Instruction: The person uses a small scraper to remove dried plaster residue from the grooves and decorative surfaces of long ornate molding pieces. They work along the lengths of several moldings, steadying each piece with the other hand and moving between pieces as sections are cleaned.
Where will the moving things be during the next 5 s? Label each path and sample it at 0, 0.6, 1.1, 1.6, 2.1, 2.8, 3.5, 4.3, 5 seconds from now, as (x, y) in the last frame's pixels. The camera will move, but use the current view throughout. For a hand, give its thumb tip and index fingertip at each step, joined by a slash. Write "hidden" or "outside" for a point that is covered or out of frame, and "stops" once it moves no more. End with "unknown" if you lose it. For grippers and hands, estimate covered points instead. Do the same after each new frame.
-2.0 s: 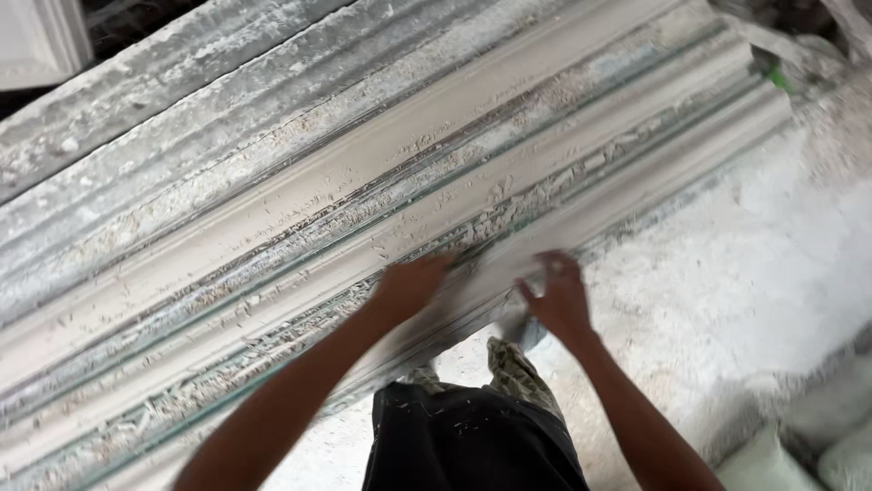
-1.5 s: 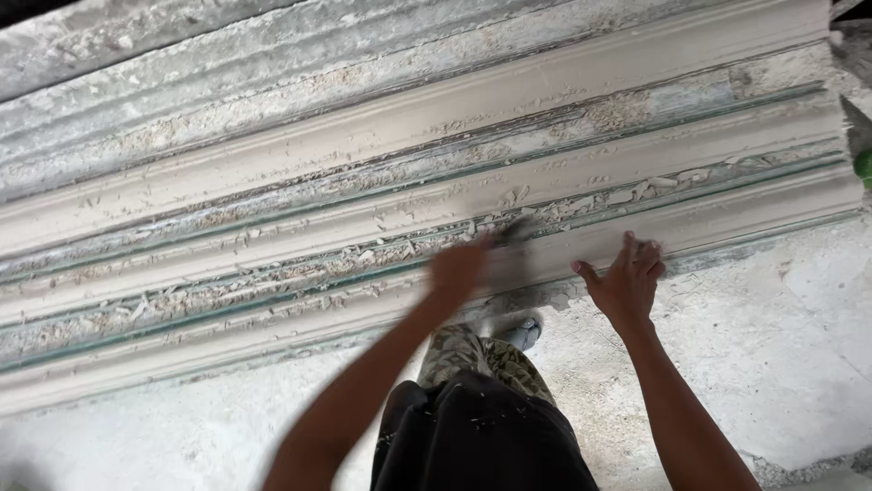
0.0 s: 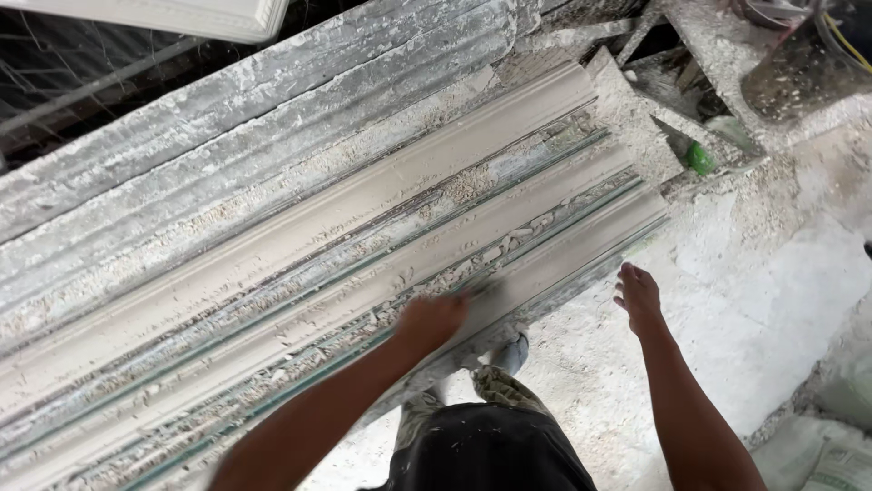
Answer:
small dark scraper: (477, 291) (454, 316) (493, 285) (625, 213) (606, 208) (400, 351) outside outside outside
left hand: (453, 313)/(464, 294) (436, 335)/(446, 312) (465, 303)/(486, 280) (614, 227)/(615, 226) (599, 222)/(591, 214) (413, 379)/(399, 365) outside outside outside
right hand: (621, 253)/(618, 255) (621, 239)/(614, 249) (610, 241)/(608, 249) (606, 239)/(606, 251) (604, 241)/(606, 253) (538, 275)/(537, 268) outside outside outside

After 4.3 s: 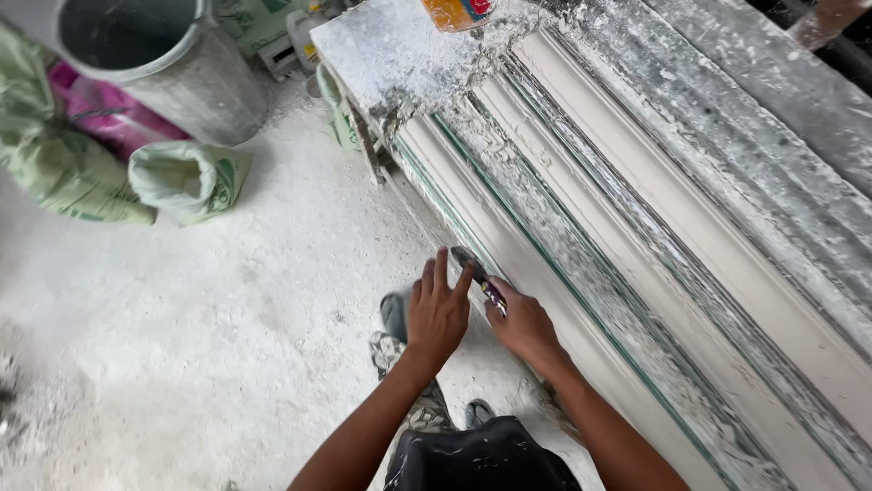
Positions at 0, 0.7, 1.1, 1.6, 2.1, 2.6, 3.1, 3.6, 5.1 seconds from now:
small dark scraper: (476, 274) (460, 261) (432, 229) (425, 222) (427, 198) (403, 150) (440, 204) (459, 236) (533, 333)
left hand: (461, 299)/(466, 264) (446, 262)/(449, 251) (420, 232)/(423, 216) (407, 215)/(412, 198) (415, 221)/(426, 230) (382, 138)/(398, 145) (414, 177)/(436, 194) (433, 206)/(458, 227) (515, 307)/(525, 310)
right hand: (488, 305)/(493, 277) (457, 271)/(465, 253) (428, 233)/(435, 217) (424, 235)/(428, 222) (401, 268)/(426, 235) (495, 361)/(506, 360) (531, 347)/(570, 390) (538, 361)/(570, 388) (585, 460)/outside

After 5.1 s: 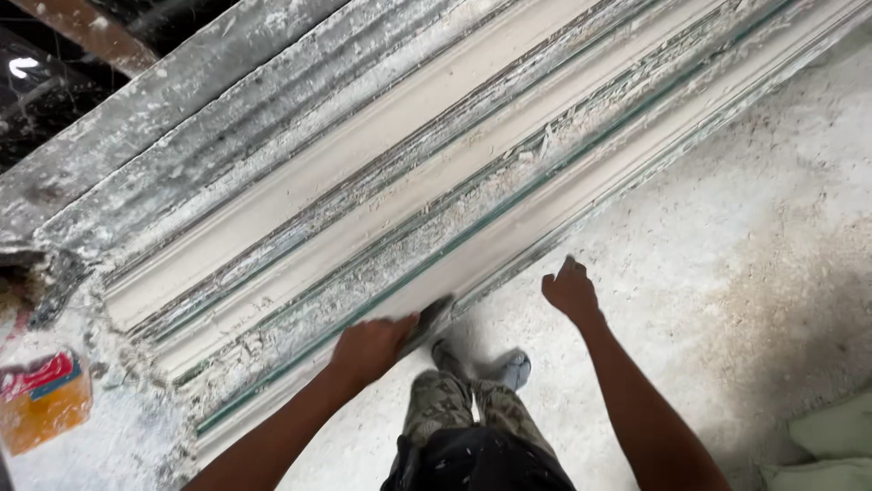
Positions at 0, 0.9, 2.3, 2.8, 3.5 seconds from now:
small dark scraper: (428, 318) (461, 298) (525, 258) (527, 250) (625, 179)
left hand: (401, 338)/(406, 324) (434, 327)/(445, 302) (492, 279)/(505, 259) (511, 271)/(512, 248) (586, 206)/(602, 185)
right hand: (542, 267)/(570, 241) (527, 262)/(576, 228) (527, 271)/(567, 236) (593, 224)/(634, 201) (654, 178)/(663, 149)

